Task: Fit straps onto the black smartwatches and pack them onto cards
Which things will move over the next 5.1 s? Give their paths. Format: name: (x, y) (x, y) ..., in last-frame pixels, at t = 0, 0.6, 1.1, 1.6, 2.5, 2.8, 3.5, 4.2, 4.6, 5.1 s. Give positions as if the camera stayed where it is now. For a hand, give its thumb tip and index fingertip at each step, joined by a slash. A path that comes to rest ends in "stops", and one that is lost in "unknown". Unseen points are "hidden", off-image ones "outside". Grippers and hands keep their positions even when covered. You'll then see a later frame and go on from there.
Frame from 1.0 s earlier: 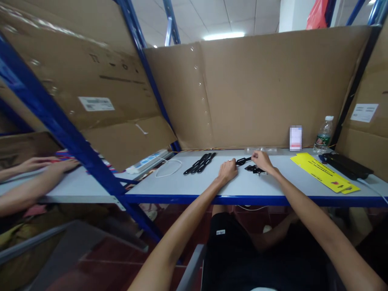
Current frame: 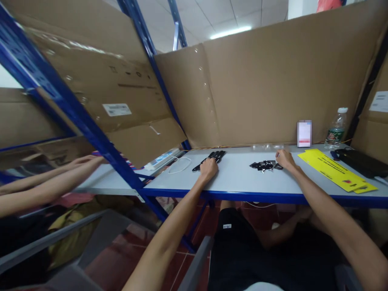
bunch of small black and metal parts: (266, 166) (262, 163) (252, 163) (258, 168) (249, 165) (262, 170) (268, 173) (259, 161) (244, 165) (269, 169)
left hand: (215, 164)/(214, 164) (269, 168)/(267, 163) (243, 158)/(240, 159) unknown
right hand: (279, 158)/(275, 157) (272, 155)/(272, 154) (263, 160)/(265, 158) (271, 173)/(270, 164) (243, 169)/(243, 164) (273, 176)/(271, 167) (257, 156)/(261, 159) (266, 161)/(272, 156) (240, 164)/(246, 160) (275, 163)/(277, 159)

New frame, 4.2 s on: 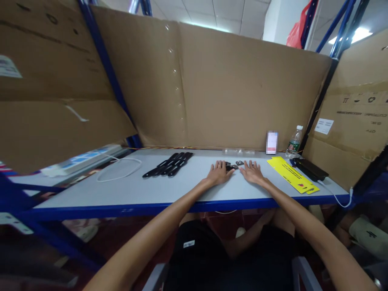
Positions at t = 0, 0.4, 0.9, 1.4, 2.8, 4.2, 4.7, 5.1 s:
bunch of small black and metal parts: (233, 167) (214, 170) (241, 175) (220, 170) (235, 175) (230, 180) (246, 174) (253, 177)
left hand: (233, 170)/(224, 162) (212, 169)/(210, 164) (245, 176)/(242, 168) (214, 161)/(210, 157) (218, 155)/(223, 156) (230, 191)/(225, 177) (239, 170)/(232, 162) (254, 172)/(254, 166)
right hand: (238, 167)/(244, 161) (211, 169)/(217, 164) (247, 168)/(248, 164) (223, 177)/(224, 169) (257, 159)/(256, 163) (229, 177)/(229, 170) (255, 167)/(257, 163) (252, 183)/(256, 173)

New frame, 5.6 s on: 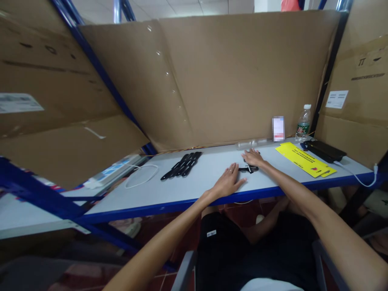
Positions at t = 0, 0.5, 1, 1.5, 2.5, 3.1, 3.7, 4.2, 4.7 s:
black strap with central slot: (192, 164) (192, 164) (192, 164) (192, 164) (212, 159) (219, 160) (198, 159) (213, 159) (214, 158)
black strap with central slot: (181, 166) (181, 166) (181, 166) (181, 166) (185, 166) (189, 165) (185, 164) stops
bunch of small black and metal parts: (249, 168) (238, 166) (231, 165) (246, 157) (249, 156) stops
left hand: (246, 180)/(239, 165) (238, 163)/(237, 158) (223, 163)/(218, 156) (249, 153)/(244, 149) (211, 162)/(209, 155) (229, 158)/(227, 152) (203, 157)/(196, 154) (212, 157)/(209, 157) (199, 162)/(195, 155)
right hand: (240, 154)/(244, 152) (242, 168)/(239, 163) (233, 165)/(236, 156) (246, 160)/(241, 156) (257, 145)/(257, 148) (261, 143)/(261, 145) (261, 144)/(262, 146) stops

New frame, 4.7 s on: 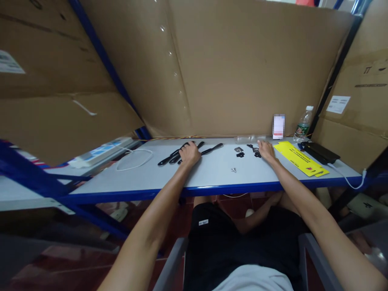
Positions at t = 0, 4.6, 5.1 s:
black strap with central slot: (211, 150) (218, 154) (236, 166)
black strap with central slot: (192, 152) (203, 152) (203, 152)
left hand: (196, 151)/(192, 145) (216, 153)/(218, 155) (236, 163)/(240, 163)
right hand: (259, 141)/(260, 144) (304, 196)/(304, 197) (300, 200)/(304, 203)

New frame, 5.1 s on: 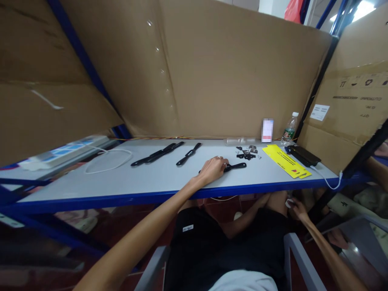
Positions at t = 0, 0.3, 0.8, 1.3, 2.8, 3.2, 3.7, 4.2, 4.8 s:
small square metal plate: hidden hidden (241, 161) (224, 159) (227, 167) stops
small white object: (290, 204) (291, 216) hidden hidden hidden hidden hidden hidden hidden
left hand: (224, 165)/(229, 166) (219, 167)/(221, 165) (221, 167)/(220, 166) (220, 171)/(220, 166) (221, 180)/(226, 172) stops
right hand: (286, 201)/(289, 204) (287, 213)/(290, 218) (237, 163)/(240, 157) (222, 161)/(222, 158) (229, 173)/(226, 167) (228, 175)/(226, 168) (229, 175)/(227, 168) stops

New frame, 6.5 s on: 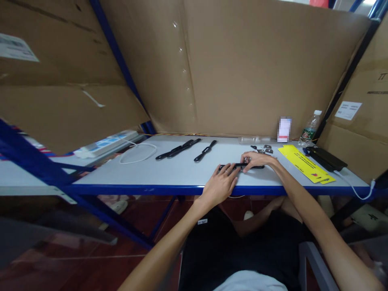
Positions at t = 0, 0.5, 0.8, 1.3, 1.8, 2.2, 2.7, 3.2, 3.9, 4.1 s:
right hand: (242, 173)/(241, 165) (276, 151)/(276, 151) (274, 159)/(274, 158) (244, 164)/(245, 165) (242, 165)/(240, 166) (241, 168)/(240, 168) (273, 157)/(272, 158) (267, 156)/(269, 155) (243, 174)/(238, 162) (243, 172)/(238, 162)

